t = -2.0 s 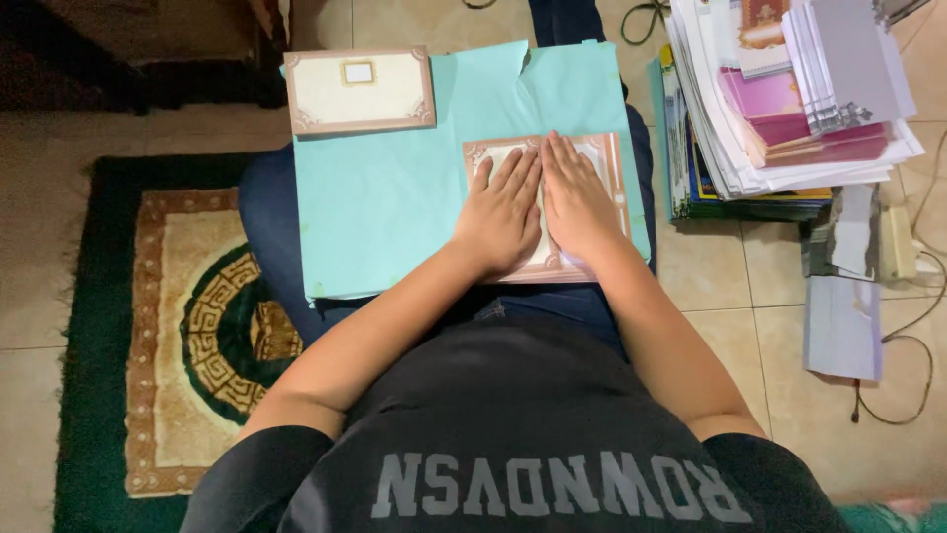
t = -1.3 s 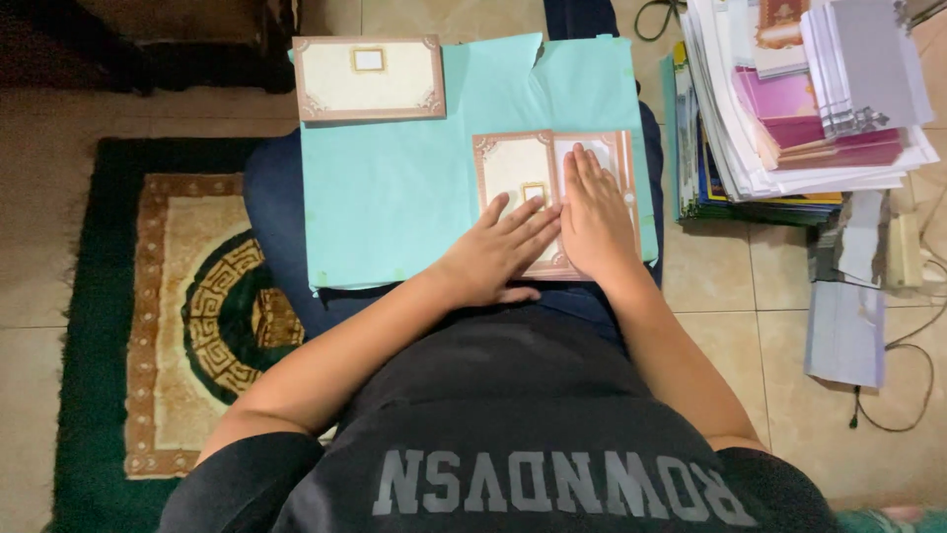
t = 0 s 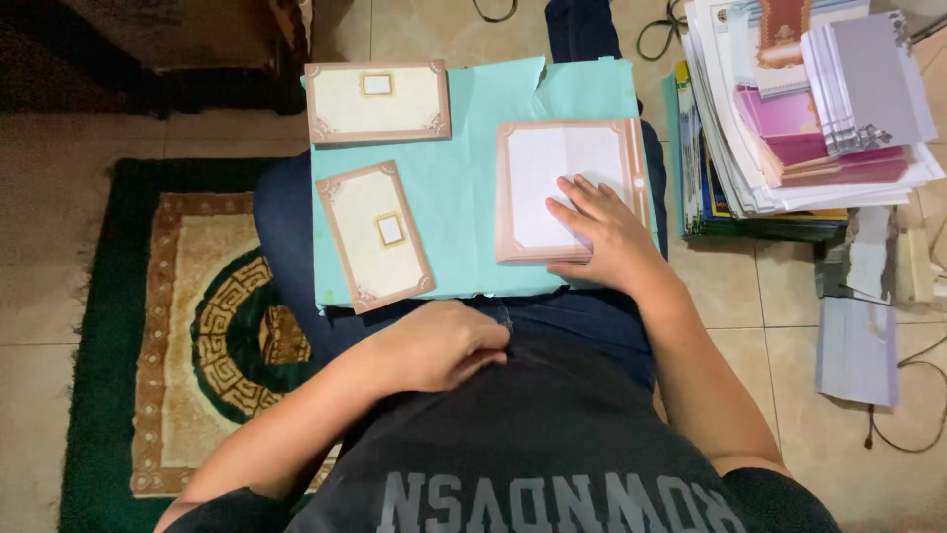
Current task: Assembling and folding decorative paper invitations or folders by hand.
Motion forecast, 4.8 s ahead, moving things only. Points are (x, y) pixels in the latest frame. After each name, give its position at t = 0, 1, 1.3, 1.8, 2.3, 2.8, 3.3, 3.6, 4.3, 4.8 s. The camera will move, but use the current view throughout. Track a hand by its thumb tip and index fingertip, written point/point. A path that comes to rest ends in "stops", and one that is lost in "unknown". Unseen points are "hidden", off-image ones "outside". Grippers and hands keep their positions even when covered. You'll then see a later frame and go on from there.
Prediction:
cream invitation card with brown border: (570, 191) (583, 186) (573, 185) (575, 186) (546, 191) (533, 192) stops
left hand: (501, 352)/(492, 350) (577, 198)/(575, 166) (561, 182)/(577, 161) (572, 188)/(576, 169) (532, 159)/(523, 114) (556, 179)/(559, 137) stops
right hand: (549, 273)/(544, 205) (601, 223)/(615, 176) (553, 253)/(569, 199) (597, 223)/(590, 180) (565, 203)/(564, 162) (570, 227)/(557, 183) (572, 205)/(561, 159) (572, 198)/(567, 151) (572, 188)/(566, 141) (572, 216)/(561, 172)

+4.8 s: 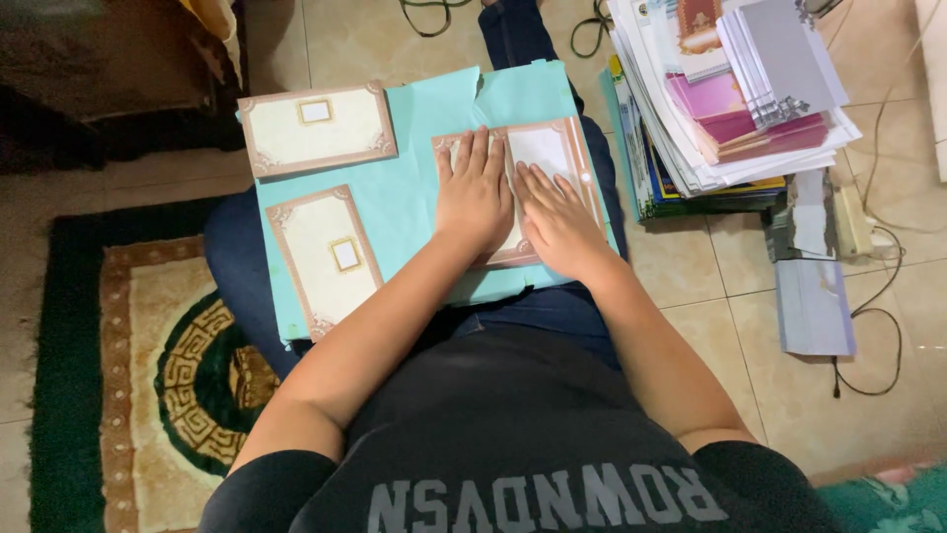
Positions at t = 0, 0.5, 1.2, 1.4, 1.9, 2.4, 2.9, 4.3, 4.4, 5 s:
right hand: (527, 216)/(510, 175) (526, 207)/(513, 164) (527, 220)/(518, 177) (525, 209)/(515, 167) (531, 219)/(509, 181) (525, 207)/(504, 165) (519, 181)/(504, 138) (525, 201)/(512, 159) (528, 215)/(516, 173) (524, 194)/(509, 154)

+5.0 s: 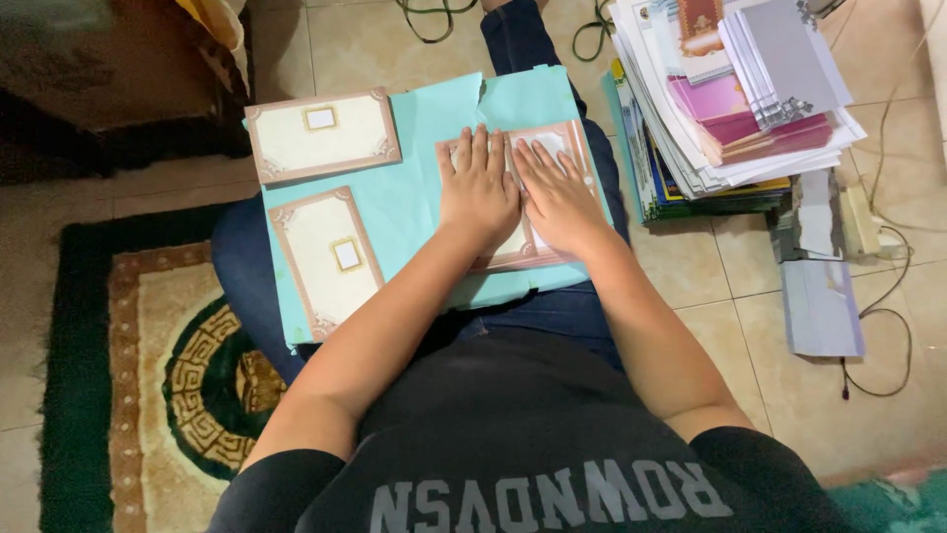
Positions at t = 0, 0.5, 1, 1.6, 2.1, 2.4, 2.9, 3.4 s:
left hand: (508, 177)/(497, 135) (508, 177)/(496, 136) (504, 173)/(491, 135) (510, 176)/(505, 137) (510, 173)/(504, 135) (510, 198)/(497, 157) (506, 196)/(491, 154) (505, 197)/(489, 156)
right hand: (526, 195)/(511, 155) (522, 179)/(506, 138) (530, 216)/(509, 179) (525, 234)/(519, 191) (528, 229)/(520, 185) (519, 192)/(510, 149) (529, 224)/(509, 183) (522, 191)/(501, 152)

